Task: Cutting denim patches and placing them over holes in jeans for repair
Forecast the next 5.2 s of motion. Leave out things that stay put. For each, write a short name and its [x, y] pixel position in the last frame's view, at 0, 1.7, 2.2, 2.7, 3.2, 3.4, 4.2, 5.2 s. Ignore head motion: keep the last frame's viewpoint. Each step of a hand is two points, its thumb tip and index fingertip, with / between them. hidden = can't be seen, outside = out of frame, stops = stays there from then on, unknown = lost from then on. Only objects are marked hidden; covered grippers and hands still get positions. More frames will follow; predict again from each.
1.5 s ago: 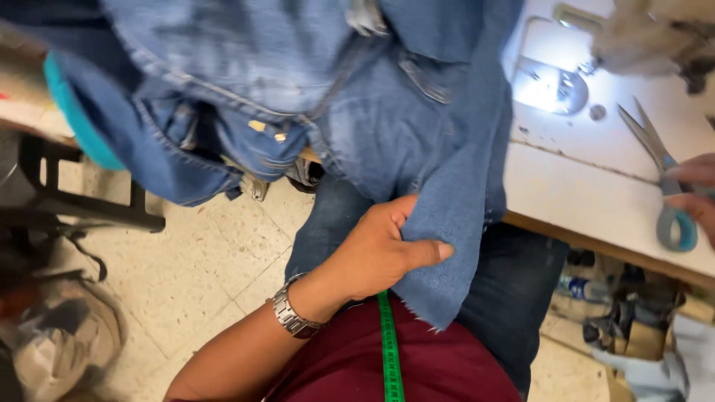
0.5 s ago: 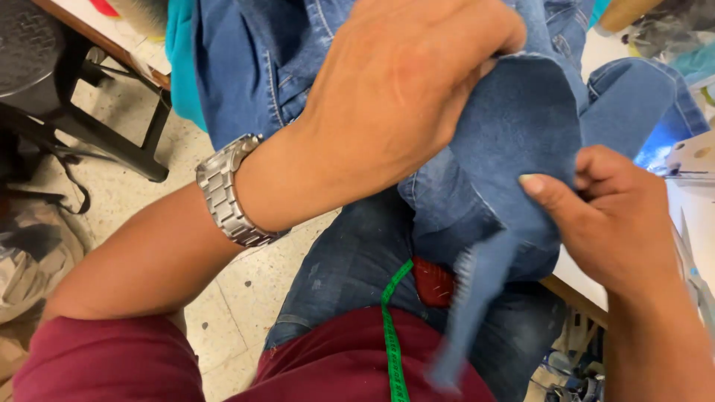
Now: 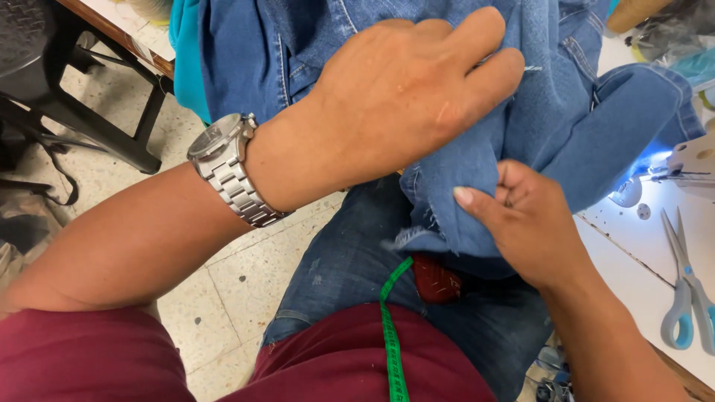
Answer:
grey and blue scissors: [687, 281] [687, 281] [687, 281] [687, 281] [687, 281] [687, 281] [687, 281] [681, 266]
large blue denim scrap: [542, 128] [540, 114] [514, 138] [508, 146] [559, 183] [547, 194] stops
left hand: [475, 66]/[481, 79] [419, 37]/[436, 44] unknown
right hand: [461, 191]/[467, 188] [453, 164]/[478, 183] [449, 176]/[492, 187] [467, 205]/[483, 178] [473, 257]/[470, 222] [493, 248]/[489, 219] [521, 285]/[506, 282] [663, 311]/[669, 337]

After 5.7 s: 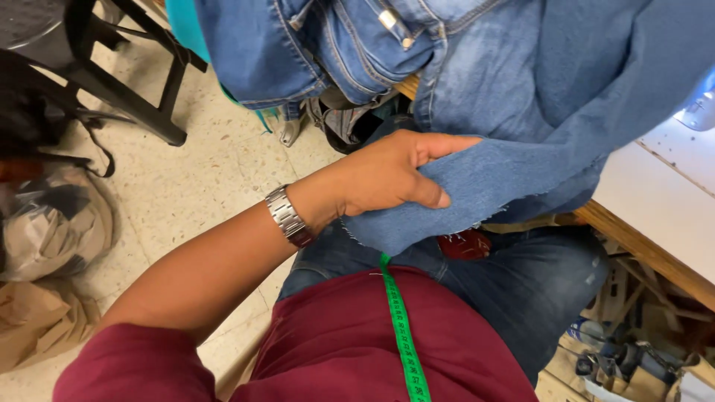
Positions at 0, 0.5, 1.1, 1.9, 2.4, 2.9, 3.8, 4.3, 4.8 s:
grey and blue scissors: outside outside [542, 291] [535, 273] [529, 272] [533, 273] [524, 259] hidden hidden
large blue denim scrap: [581, 100] [604, 79] [616, 74] [613, 68] [618, 55] [614, 59] [615, 57] [635, 40] [635, 40]
small denim patch: hidden hidden hidden hidden hidden hidden [453, 230] [421, 179] [452, 204]
left hand: [444, 209]/[488, 147] [439, 206]/[489, 151] [440, 205]/[483, 141] [444, 211]/[487, 148] [445, 210]/[488, 148] [445, 214]/[488, 155] [449, 248]/[497, 193] [430, 161]/[436, 156] [467, 190]/[479, 177]

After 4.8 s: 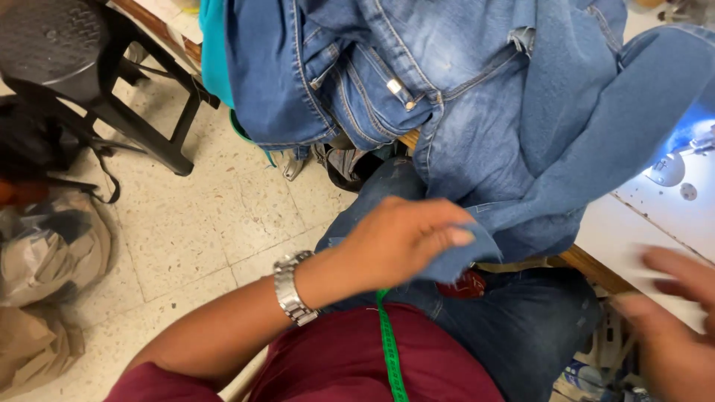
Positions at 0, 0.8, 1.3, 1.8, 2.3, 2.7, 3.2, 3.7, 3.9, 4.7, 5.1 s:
small denim patch: [452, 251] [443, 136] [461, 108] [473, 97] [453, 73] [444, 65] [439, 65] [441, 71] [438, 78] [517, 305] [529, 258]
left hand: [467, 240]/[477, 228] [428, 80]/[440, 38] [434, 31]/outside [456, 27]/outside outside [400, 41]/[410, 29] [384, 84]/[385, 61] [402, 107]/[387, 79] [403, 105]/[388, 77] [544, 274]/[552, 222] [530, 206]/[516, 195]
right hand: [565, 303]/[599, 247] [464, 192]/[470, 194] [470, 165]/[498, 155] [456, 193]/[513, 163] [437, 151]/[450, 134] [443, 145]/[460, 127] [462, 122]/[481, 100] [466, 96]/[489, 64] [472, 95]/[494, 59] [509, 258]/[502, 218] [564, 330]/[505, 268]

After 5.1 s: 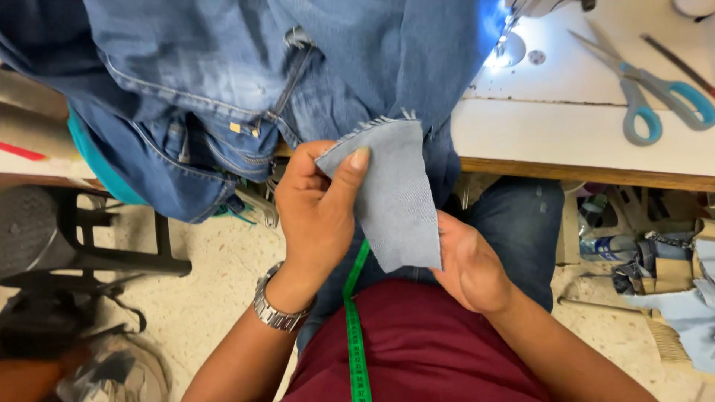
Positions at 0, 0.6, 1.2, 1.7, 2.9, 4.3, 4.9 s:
small denim patch: [393, 192] [443, 255] [444, 260] [435, 235] [406, 231] [397, 238] [384, 254]
left hand: [358, 156]/[347, 153] [411, 264]/[435, 273] [412, 277]/[446, 269] [398, 271]/[394, 226] [360, 247]/[371, 238] [364, 247]/[354, 227] [394, 275]/[373, 202]
right hand: [457, 230]/[404, 207] [447, 242]/[426, 221] [455, 251]/[426, 227] [470, 214]/[453, 192] [433, 224]/[450, 219] [414, 256]/[414, 233] [421, 256]/[443, 230]

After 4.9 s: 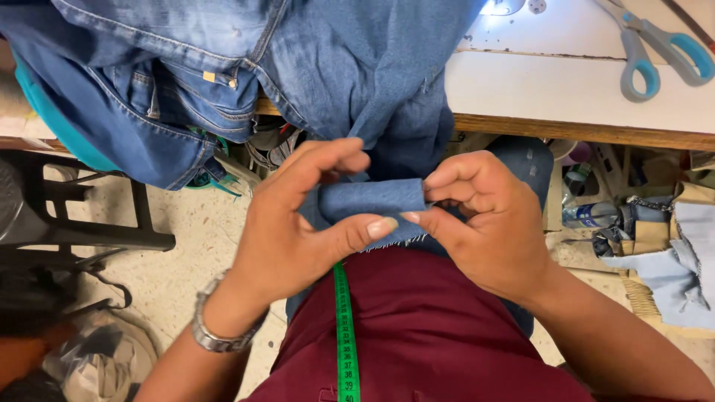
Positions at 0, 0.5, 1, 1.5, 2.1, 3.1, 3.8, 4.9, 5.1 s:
small denim patch: [374, 207] [398, 209] [389, 196] [393, 184] [473, 123] [529, 72] [524, 71] [526, 71] [531, 69]
left hand: [385, 226]/[362, 149] [410, 191]/[406, 183] [397, 170]/[398, 161] [385, 146]/[392, 152] [465, 80]/[467, 75] [505, 113]/[500, 115] [485, 108]/[498, 111] [522, 116]/[528, 101] [522, 107]/[527, 99]
right hand: [412, 212]/[436, 183] [418, 211]/[437, 169] [421, 197]/[423, 186] [429, 190]/[429, 185] [504, 130]/[512, 118] [558, 105]/[564, 91] [522, 110]/[528, 105] [535, 118]/[541, 114] [614, 89]/[618, 84]

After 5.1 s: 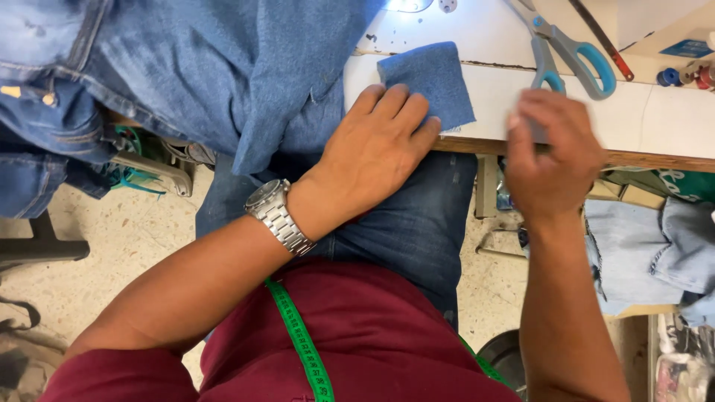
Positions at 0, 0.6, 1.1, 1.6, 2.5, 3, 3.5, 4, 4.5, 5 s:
grey and blue scissors: [553, 39] [546, 47] [551, 102] [476, 242] [445, 209] [445, 207] [447, 210] [447, 198] [452, 187] [453, 177]
small denim patch: [430, 86] [422, 76] [421, 71] [421, 66] [416, 64] [416, 66] [416, 64] [418, 64] [423, 63] [424, 60]
left hand: [423, 128]/[427, 119] [438, 117]/[442, 109] [439, 112]/[445, 104] [440, 100]/[442, 101] [430, 106]/[441, 103] [433, 109]/[442, 105] [432, 105]/[444, 106] stops
right hand: [516, 109]/[519, 105] [576, 97]/[576, 70] [565, 167]/[567, 126] [450, 297]/[479, 251] [408, 268]/[446, 219] [408, 265]/[446, 216] [413, 267]/[450, 223] [412, 253]/[449, 212] [415, 243]/[450, 200] [419, 229]/[454, 191]

